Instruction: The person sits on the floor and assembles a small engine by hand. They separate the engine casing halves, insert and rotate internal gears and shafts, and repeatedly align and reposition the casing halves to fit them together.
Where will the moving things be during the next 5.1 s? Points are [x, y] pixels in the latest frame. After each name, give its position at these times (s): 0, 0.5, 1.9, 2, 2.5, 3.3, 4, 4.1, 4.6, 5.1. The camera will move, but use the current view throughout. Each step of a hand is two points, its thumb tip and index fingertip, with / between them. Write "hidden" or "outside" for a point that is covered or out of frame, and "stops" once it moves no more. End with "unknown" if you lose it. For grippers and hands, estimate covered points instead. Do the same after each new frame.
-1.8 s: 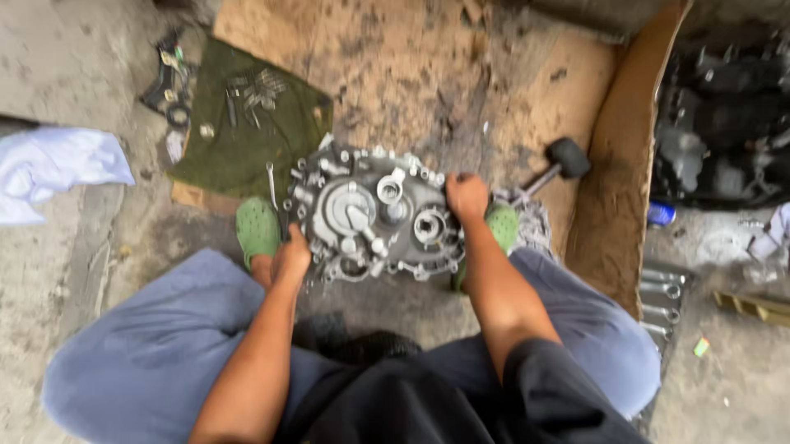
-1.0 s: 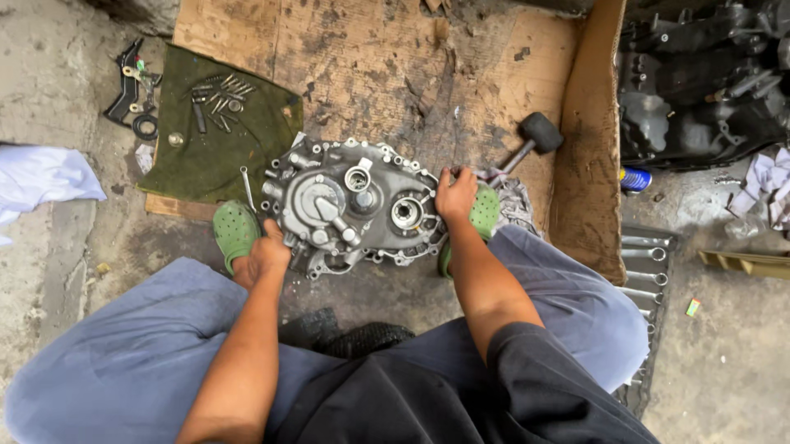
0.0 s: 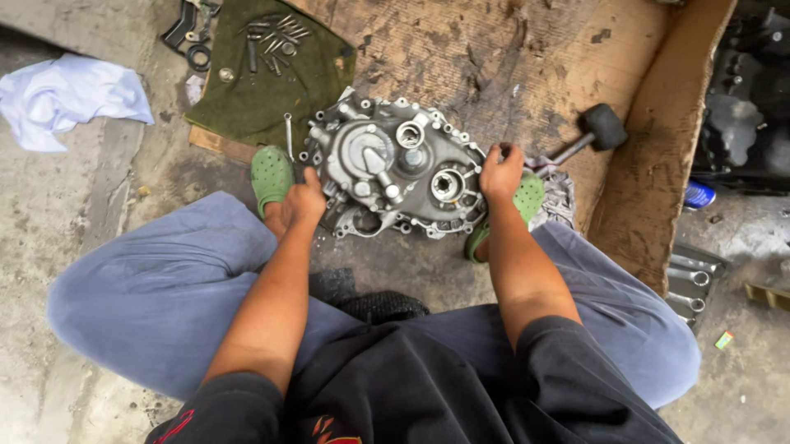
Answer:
silver domed engine casing half: [393, 164] [406, 159] [406, 151] [406, 151] [406, 147] [410, 165] [408, 160] [408, 163] [407, 163] [400, 166]
left hand: [308, 166]/[306, 194] [320, 154]/[322, 183] [318, 150]/[316, 181] [317, 151]/[317, 180] [318, 148]/[315, 176] [339, 169]/[348, 204] [341, 171]/[347, 205] [341, 170]/[346, 205] [330, 151]/[338, 169] [322, 123]/[338, 134]
right hand: [495, 144]/[502, 145] [493, 146]/[510, 149] [486, 148]/[506, 149] [485, 150]/[506, 149] [487, 143]/[507, 144] [480, 104]/[456, 111] [476, 99]/[448, 106] [476, 99]/[448, 106] [466, 116]/[470, 117] [492, 140]/[499, 151]

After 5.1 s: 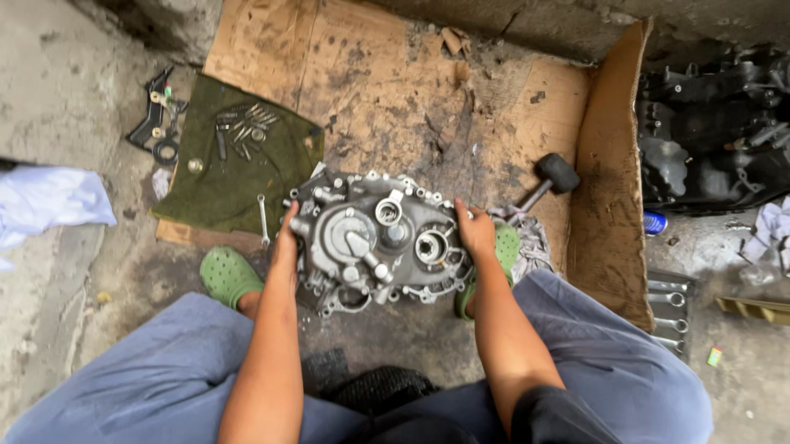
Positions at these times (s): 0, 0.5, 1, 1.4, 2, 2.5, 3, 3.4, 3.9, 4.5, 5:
silver domed engine casing half: [374, 238] [380, 247] [511, 178] [468, 157] [438, 153] [431, 170] [436, 164] [444, 151] [448, 148] [447, 111] [451, 102]
left hand: [293, 208]/[310, 215] [289, 214]/[310, 214] [395, 109]/[382, 142] [384, 77]/[381, 90] [370, 68]/[360, 105] [374, 95]/[366, 119] [378, 104]/[369, 120] [392, 82]/[380, 105] [405, 76]/[394, 91] [405, 73]/[391, 88] [258, 162]/[254, 174]
right hand: [458, 203]/[466, 211] [474, 209]/[481, 216] [569, 188]/[573, 188] [543, 157]/[539, 172] [505, 158]/[505, 179] [494, 173]/[496, 195] [495, 169]/[497, 192] [496, 158]/[496, 171] [492, 162]/[488, 188] [453, 160]/[487, 150] [465, 163]/[496, 147]

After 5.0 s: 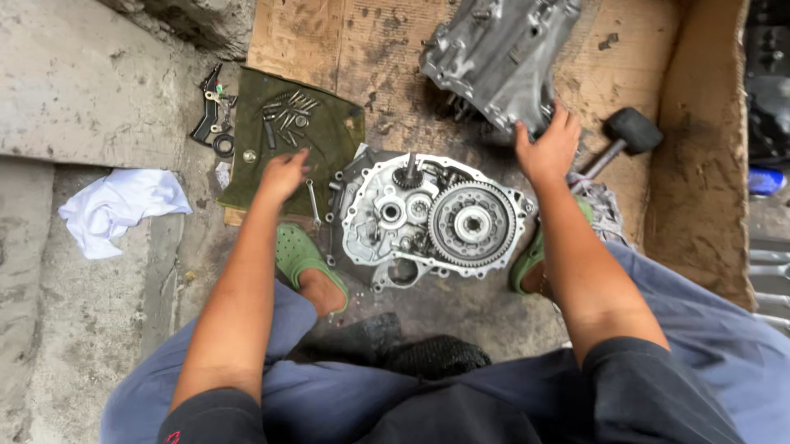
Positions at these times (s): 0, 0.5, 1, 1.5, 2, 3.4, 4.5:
silver domed engine casing half: [500, 59] [494, 41] stops
small steel gear on shaft: [409, 176] [409, 172] [410, 171] [408, 176] [419, 169] [389, 187] [388, 186]
left hand: [306, 148]/[305, 160] [309, 192]/[298, 180] [223, 263]/[218, 236] [224, 266]/[220, 235] [219, 269]/[218, 236] [344, 215]/[343, 213] [370, 190]/[368, 185]
right hand: [517, 128]/[555, 105] [427, 163]/[437, 150] [418, 159]/[433, 146] [415, 164]/[429, 154] [428, 150]/[436, 150] [395, 184]/[398, 168] [396, 188]/[402, 176]

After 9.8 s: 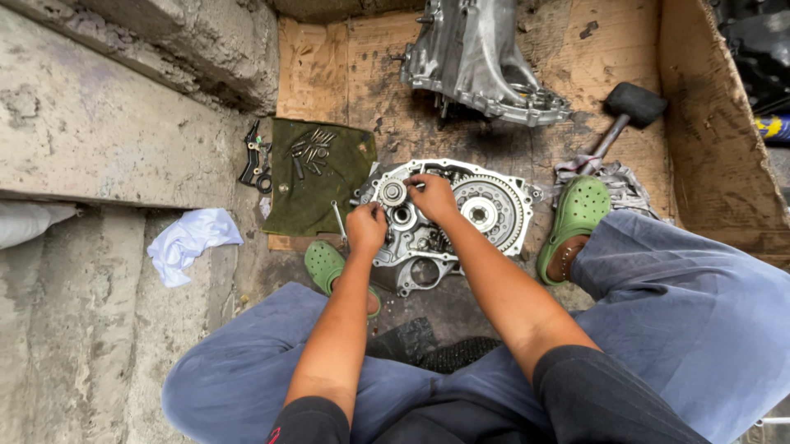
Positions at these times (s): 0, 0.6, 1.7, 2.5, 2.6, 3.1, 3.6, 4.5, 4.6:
right hand: [409, 190]/[407, 183] [409, 192]/[409, 188] [410, 187]/[408, 183] [408, 203]/[409, 199] [412, 202]/[416, 199] [418, 185]/[418, 182] [405, 184]/[402, 177] stops

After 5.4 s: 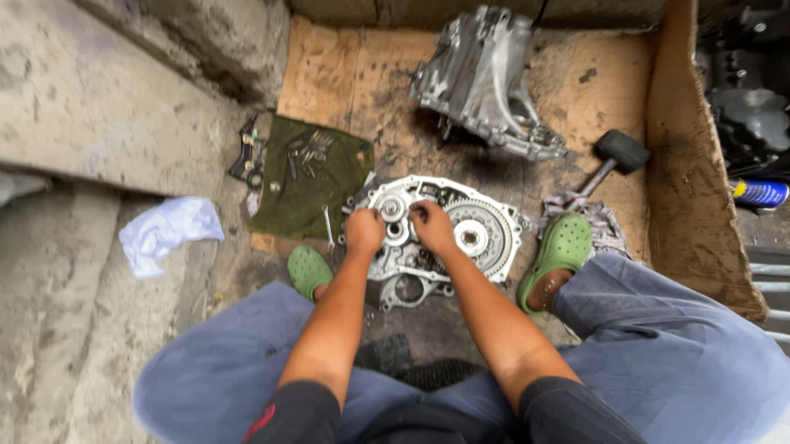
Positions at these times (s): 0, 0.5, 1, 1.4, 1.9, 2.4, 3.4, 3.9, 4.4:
right hand: [410, 212]/[412, 206] [401, 194]/[400, 189] [411, 219]/[414, 216] [399, 196]/[396, 187] [403, 197]/[403, 192] [414, 220]/[414, 217] [408, 208]/[409, 202] [409, 209]/[409, 196] [404, 195]/[400, 190]

